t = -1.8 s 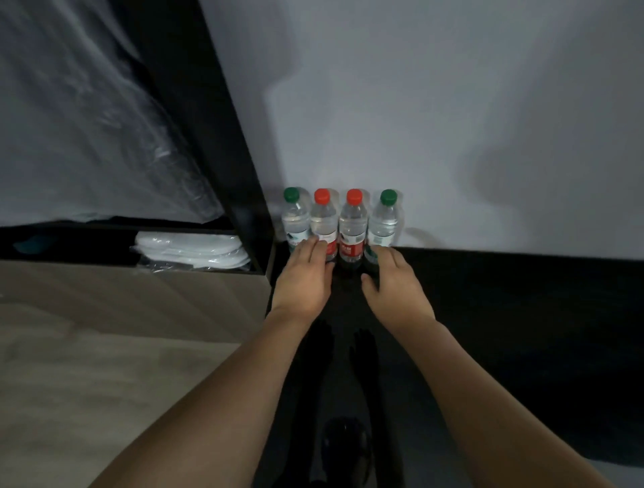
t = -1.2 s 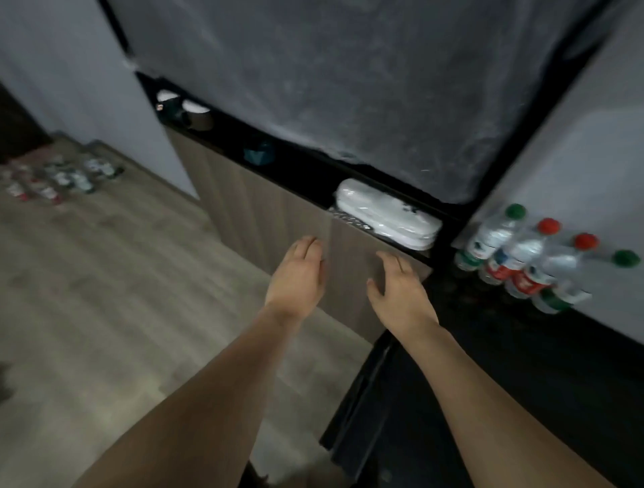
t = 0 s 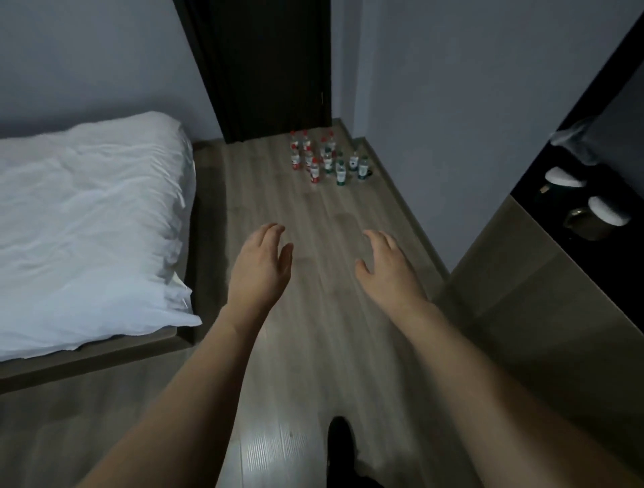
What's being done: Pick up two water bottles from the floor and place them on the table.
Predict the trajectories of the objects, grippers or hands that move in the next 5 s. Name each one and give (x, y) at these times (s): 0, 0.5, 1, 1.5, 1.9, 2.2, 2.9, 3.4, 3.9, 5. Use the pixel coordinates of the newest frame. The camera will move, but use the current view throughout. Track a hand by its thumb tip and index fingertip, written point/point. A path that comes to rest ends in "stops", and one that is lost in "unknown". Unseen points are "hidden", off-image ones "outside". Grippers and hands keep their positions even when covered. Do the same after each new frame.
red-capped water bottle: (296, 159) (296, 159) (296, 159) (296, 159) (296, 159) (296, 159) (296, 159) (296, 159) (295, 159) (297, 103)
red-capped water bottle: (309, 159) (309, 159) (309, 159) (309, 159) (309, 159) (309, 159) (309, 159) (309, 159) (309, 159) (306, 105)
left hand: (288, 245)/(279, 228) (257, 148)/(250, 139) (249, 90)/(247, 84) (253, 53)/(251, 49) (245, 40)/(244, 37) (260, 39)/(260, 37) (285, 83)/(287, 81) (295, 137)/(299, 134) (294, 147)/(294, 145) (295, 88)/(295, 85)
right hand: (360, 258)/(365, 227) (309, 156)/(313, 138) (286, 102)/(291, 89) (283, 65)/(287, 57) (274, 51)/(277, 46) (286, 49)/(290, 47) (301, 89)/(305, 88) (306, 142)/(313, 139) (305, 148)/(311, 147) (304, 93)/(307, 92)

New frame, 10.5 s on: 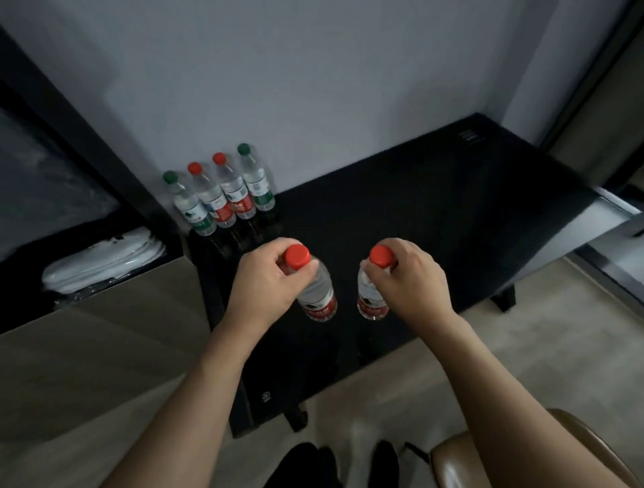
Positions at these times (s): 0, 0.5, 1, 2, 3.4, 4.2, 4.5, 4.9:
red-capped water bottle: (313, 287) (284, 198) (299, 130) (279, 129) (238, 187) hidden hidden hidden
red-capped water bottle: (374, 286) (325, 204) (322, 144) (294, 132) (256, 189) hidden hidden hidden
left hand: (317, 261)/(311, 259) (294, 194)/(286, 191) (292, 148)/(284, 143) (269, 145)/(258, 139) (65, 395)/(33, 400) outside outside unknown
right hand: (364, 259)/(375, 257) (327, 188)/(333, 184) (314, 151)/(318, 148) (286, 143)/(286, 138) (133, 336)/(105, 310) outside outside outside

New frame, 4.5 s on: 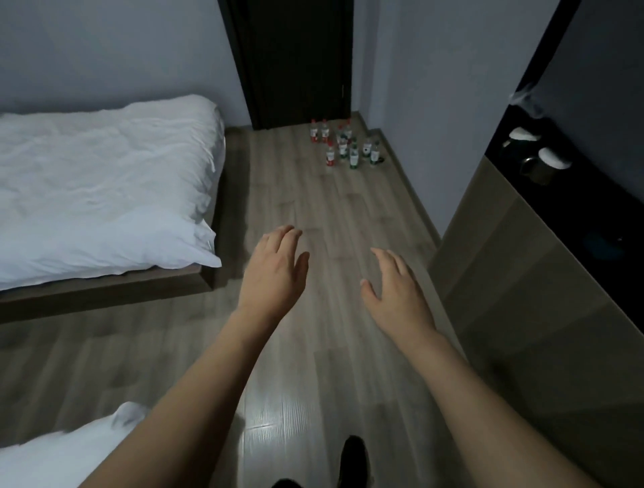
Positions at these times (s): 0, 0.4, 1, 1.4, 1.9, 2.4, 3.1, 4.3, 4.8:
left hand: (302, 254)/(294, 236) (293, 184)/(287, 171) (287, 114)/(282, 105) (305, 76)/(301, 69) (299, 54)/(297, 49) (293, 39)/(291, 35) (293, 25)/(292, 23) (306, 97)/(306, 95) (314, 121)/(314, 119)
right hand: (364, 279)/(374, 248) (343, 199)/(351, 176) (320, 119)/(328, 104) (339, 83)/(344, 72) (329, 60)/(334, 50) (320, 49)/(325, 41) (317, 29)/(321, 24) (320, 100)/(324, 98) (321, 120)/(323, 119)

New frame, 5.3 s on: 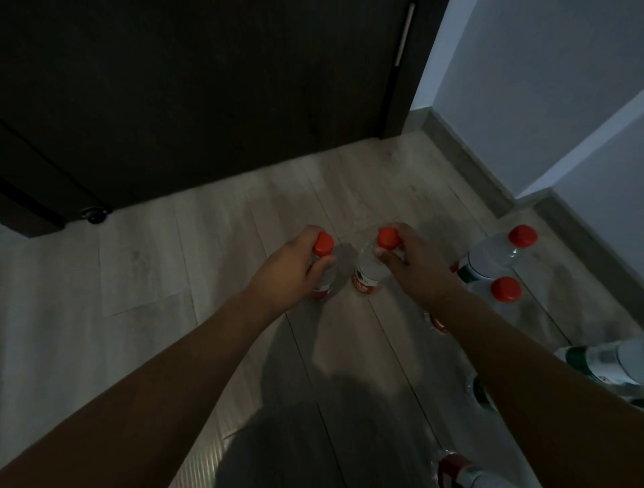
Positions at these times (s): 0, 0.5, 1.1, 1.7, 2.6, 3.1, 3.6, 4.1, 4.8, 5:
red-capped water bottle: (322, 268) (376, 116) hidden hidden hidden hidden hidden hidden hidden hidden
red-capped water bottle: (373, 263) (496, 171) hidden hidden hidden hidden hidden hidden hidden hidden
left hand: (332, 256)/(324, 238) outside unknown
right hand: (375, 248)/(380, 232) (608, 17)/(619, 20) unknown

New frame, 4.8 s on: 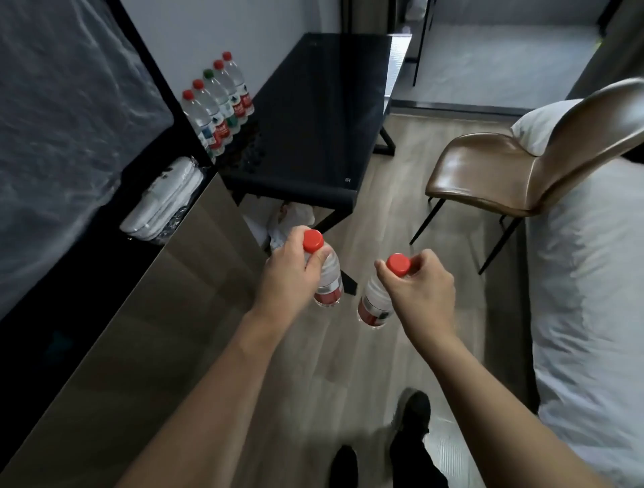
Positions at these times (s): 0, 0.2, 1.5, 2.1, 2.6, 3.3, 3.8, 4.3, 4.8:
red-capped water bottle: (325, 271) (355, 238) (376, 90) (332, 71) (294, 63) (262, 59) (251, 66) stops
red-capped water bottle: (379, 295) (409, 255) (404, 90) (356, 65) (310, 61) (270, 52) (259, 57) stops
left hand: (327, 245)/(313, 230) (362, 208)/(349, 199) (382, 54)/(371, 55) (332, 39)/(322, 42) (292, 34)/(284, 36) (255, 33)/(250, 39) (245, 43)/(239, 47) (242, 46)/(236, 51) (250, 32)/(239, 35)
right hand: (380, 257)/(405, 272) (411, 216)/(434, 229) (400, 55)/(414, 59) (347, 40)/(357, 36) (299, 39)/(307, 35) (259, 34)/(264, 32) (247, 39)/(252, 38) (247, 38)/(247, 42) (258, 30)/(250, 23)

